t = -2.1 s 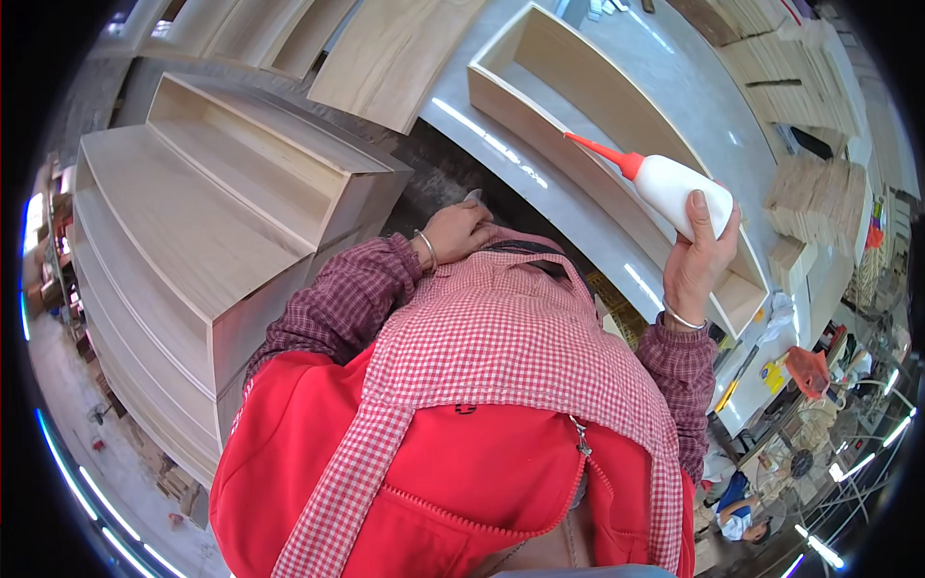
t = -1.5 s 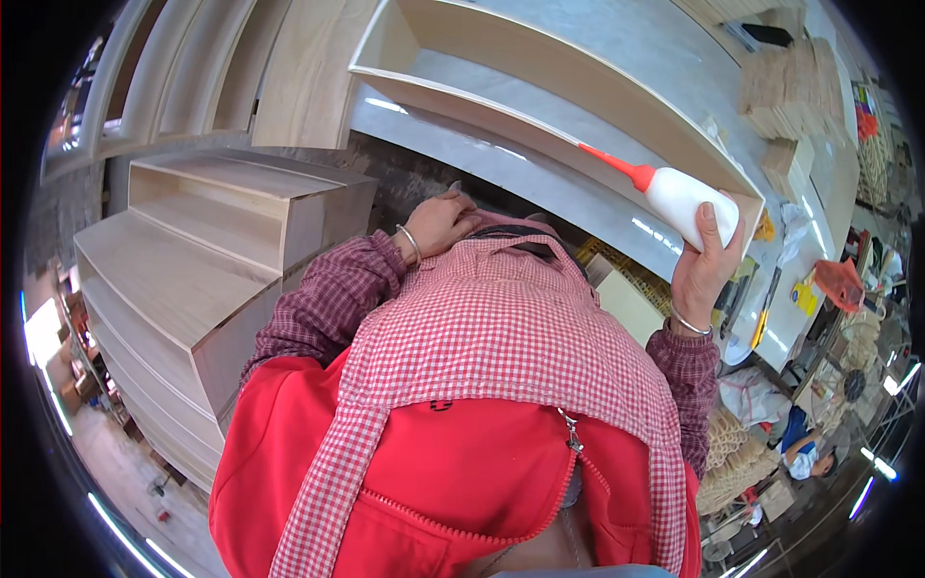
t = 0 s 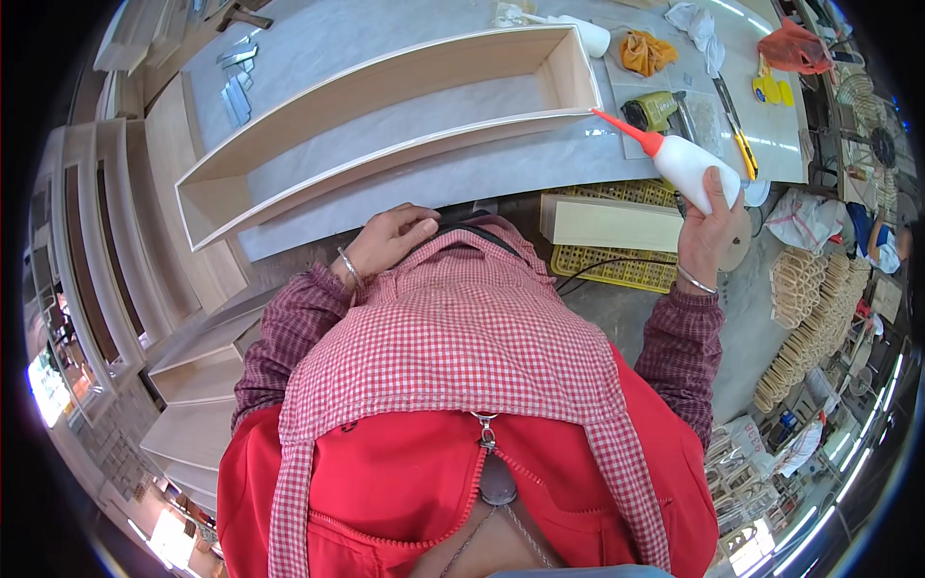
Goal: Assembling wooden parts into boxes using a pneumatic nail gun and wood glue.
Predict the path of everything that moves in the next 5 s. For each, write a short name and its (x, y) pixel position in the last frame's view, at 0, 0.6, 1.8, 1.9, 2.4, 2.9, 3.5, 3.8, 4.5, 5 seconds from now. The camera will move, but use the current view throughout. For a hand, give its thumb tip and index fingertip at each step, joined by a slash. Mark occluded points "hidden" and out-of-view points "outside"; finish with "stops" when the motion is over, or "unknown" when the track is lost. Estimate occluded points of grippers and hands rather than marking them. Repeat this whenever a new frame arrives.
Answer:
white glue bottle with red nozzle: (691, 169) (725, 116) (601, 51) stops
long pale wooden panel: (622, 224) (622, 224) (622, 224) (622, 224) (627, 212) (628, 211) (547, 222) (477, 205) (372, 73) (371, 84)
left hand: (431, 227)/(432, 221) (503, 227)/(508, 212) (494, 234)/(508, 214) (498, 236)/(509, 221) (491, 245)/(496, 237) (515, 239)/(513, 232) (505, 220)/(503, 208) (280, 220)/(296, 189) (128, 227)/(134, 216) (141, 212)/(143, 201)
right hand: (715, 172)/(720, 167) (761, 126)/(741, 118) (653, 152)/(646, 153) (636, 197)/(630, 200) (579, 217)/(577, 226) (597, 228)/(593, 229) (622, 291)/(616, 283) (675, 292)/(678, 282) (650, 90)/(642, 72) (633, 97)/(625, 83)

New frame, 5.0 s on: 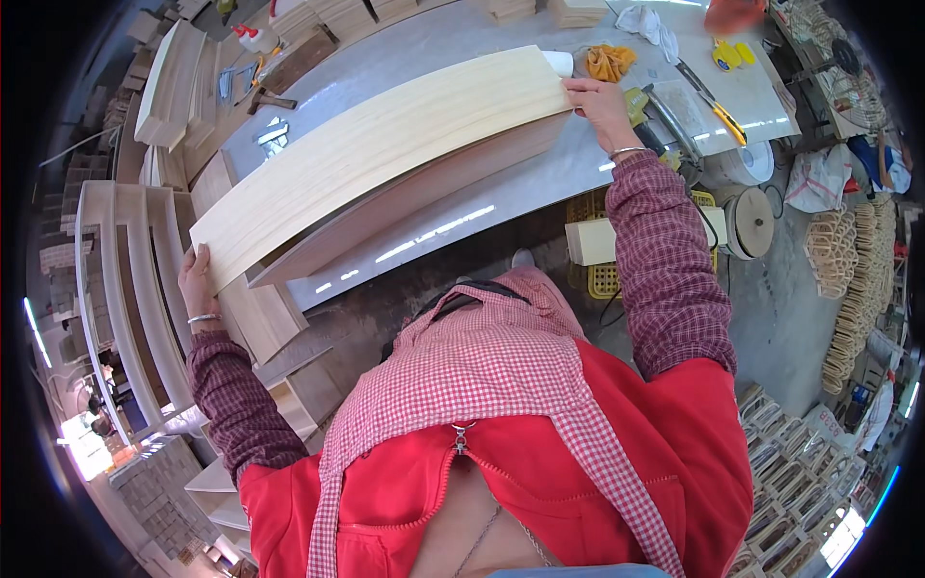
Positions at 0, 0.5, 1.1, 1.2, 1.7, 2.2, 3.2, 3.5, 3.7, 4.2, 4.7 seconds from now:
long pale wooden panel: (379, 144) (367, 162) (333, 225) (335, 224) (334, 233) (356, 188) (388, 153) (425, 119) (456, 104) (506, 67) (556, 13)
left hand: (202, 247)/(202, 242) (220, 256)/(218, 252) (244, 276)/(240, 272) (245, 277)/(240, 273) (251, 296)/(250, 289) (259, 302)/(253, 299) (250, 293)/(248, 290) (243, 253)/(234, 241) (317, 156)/(300, 126) (502, 127)/(501, 58) (522, 108)/(516, 41)
right hand: (571, 94)/(562, 86) (563, 101)/(557, 94) (579, 130)/(575, 119) (581, 131)/(577, 120) (580, 133)/(576, 121) (566, 128)/(566, 121) (572, 114)/(576, 101) (547, 122)/(569, 82) (536, 120)/(574, 73) (549, 106)/(587, 66) (624, 58)/(631, 45)

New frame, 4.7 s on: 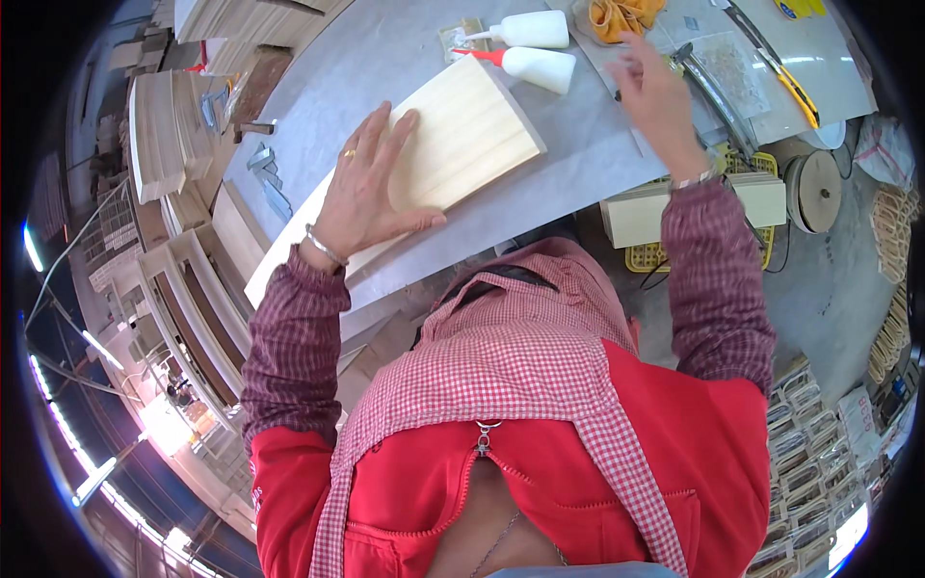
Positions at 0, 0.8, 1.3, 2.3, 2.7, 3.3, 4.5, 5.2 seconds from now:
long pale wooden panel: (379, 181) (376, 157) (332, 290) (347, 243) (358, 240) (359, 228) (360, 198) (357, 239)
yellow pneumatic nail gun: (685, 84) (685, 84) (685, 84) (685, 84) hidden hidden (670, 103) (644, 33)
left hand: (443, 218)/(416, 115) (496, 171)/(466, 72) (271, 318)/(255, 312) (383, 260)/(336, 206) (420, 241)/(382, 178) (415, 238)/(386, 170) (407, 239)/(366, 157) (418, 241)/(381, 175)
right hand: (611, 68)/(623, 40) (587, 11)/outside (484, 185)/(497, 174) (477, 149)/(468, 109) (488, 195)/(409, 150) (494, 182)/(416, 141) (666, 144)/(685, 103) (547, 113)/(556, 74)

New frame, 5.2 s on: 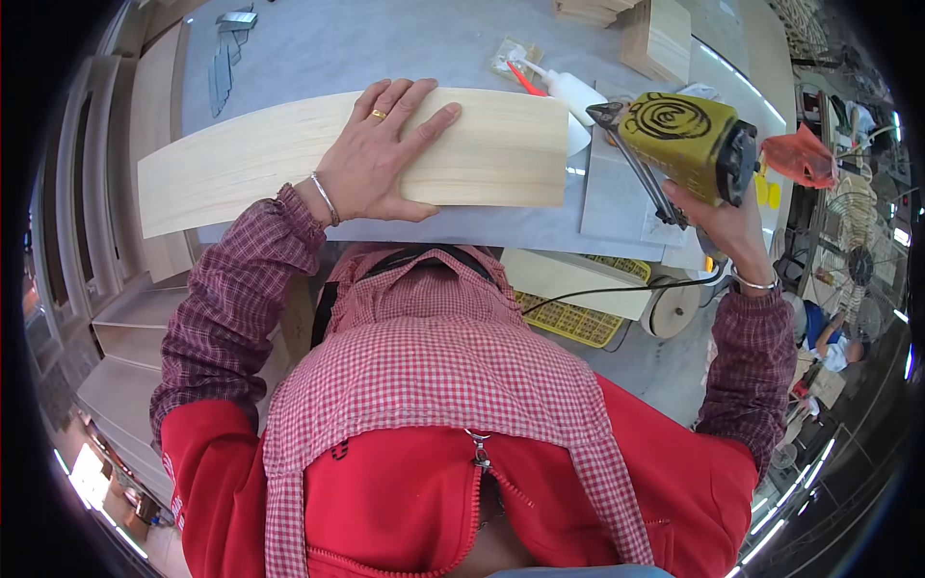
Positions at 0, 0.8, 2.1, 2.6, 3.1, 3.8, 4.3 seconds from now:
yellow pneumatic nail gun: (685, 152) (640, 145) (651, 131) (667, 158) (667, 206) (655, 238) (654, 250)
right hand: (675, 191)/(685, 168) (643, 186)/(655, 163) (651, 171)/(658, 141) (669, 204)/(681, 171) (661, 245)/(670, 212) (638, 271)/(648, 255) (623, 283)/(629, 278)

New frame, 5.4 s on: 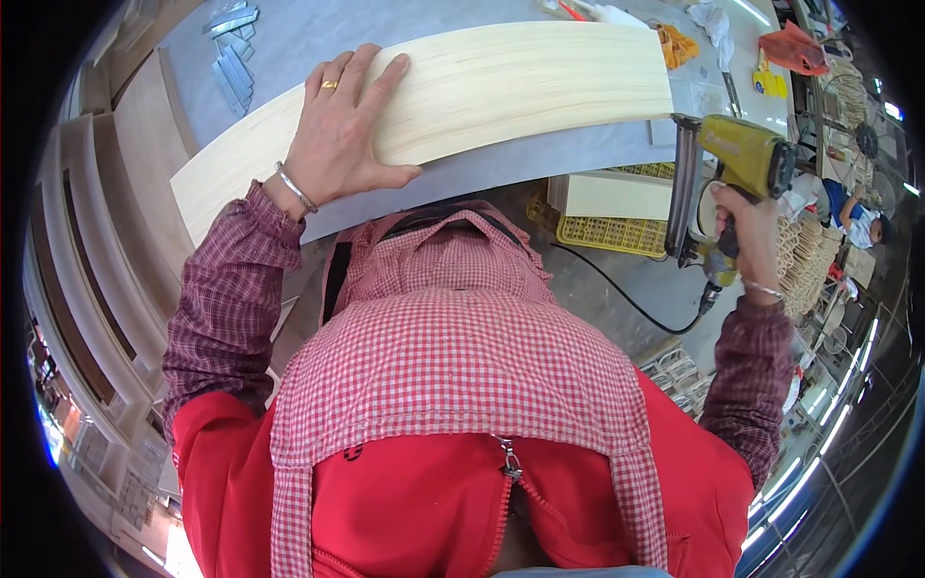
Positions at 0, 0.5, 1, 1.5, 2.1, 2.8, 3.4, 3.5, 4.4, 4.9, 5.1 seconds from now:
long pale wooden panel: (419, 101) (433, 98) (445, 111) (442, 119) (401, 128) (394, 108) (442, 116) (436, 124) (299, 185) (293, 185) (292, 189)
yellow pneumatic nail gun: (737, 166) (674, 190) (670, 197) (696, 173) (648, 56) (651, 32) (704, 45) (700, 50) (380, 88) (371, 82) (365, 90)
left hand: (409, 157)/(413, 55) (426, 155)/(435, 52) (454, 160)/(459, 65) (450, 172)/(461, 63) (449, 171)/(442, 67) (446, 167)/(442, 45) (303, 266)/(262, 139) (303, 270)/(261, 146) (286, 245)/(253, 157) stops
right hand: (719, 190)/(719, 198) (643, 232)/(650, 222) (639, 233)/(646, 224) (663, 212)/(668, 204) (629, 94)/(632, 91) (644, 78)/(650, 83) (687, 111)/(695, 123) (689, 121)/(695, 131) (369, 161)/(386, 145) (362, 156)/(382, 142) (362, 164)/(381, 154)

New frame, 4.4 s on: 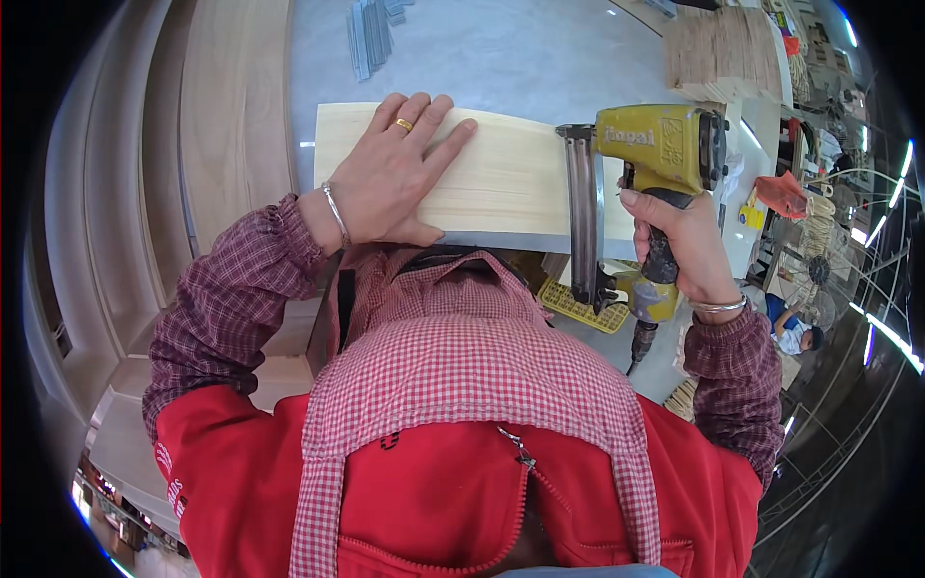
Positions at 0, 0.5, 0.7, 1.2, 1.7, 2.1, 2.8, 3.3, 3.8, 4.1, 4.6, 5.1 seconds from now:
long pale wooden panel: (499, 173) (493, 170) (491, 173) (508, 168) (505, 165) (499, 171) (479, 171) (479, 163) (453, 164) (446, 164) (444, 189) (446, 162)
yellow pneumatic nail gun: (653, 162) (649, 154) (646, 157) (634, 262) (619, 269) (614, 270) (683, 161) (554, 71) (529, 60) (519, 21) (445, 13) outside
left hand: (434, 219)/(471, 122) (433, 214)/(468, 122) (433, 216)/(468, 124) (430, 213)/(464, 124) (419, 210)/(464, 117) (416, 212)/(459, 121) (418, 192)/(430, 157) (430, 187)/(443, 169) (411, 189)/(423, 170) (413, 201)/(425, 180) (419, 229)/(430, 210) (423, 201)/(435, 182)
right hand: (628, 201)/(623, 192) (623, 194)/(621, 188) (621, 199)/(624, 198) (602, 302)/(609, 288) (581, 314)/(590, 291) (581, 312)/(594, 284) (667, 200)/(675, 195) (554, 106)/(565, 109) (521, 104)/(535, 105) (508, 82)/(518, 76) (440, 76)/(446, 62) (453, 57)/(465, 49)

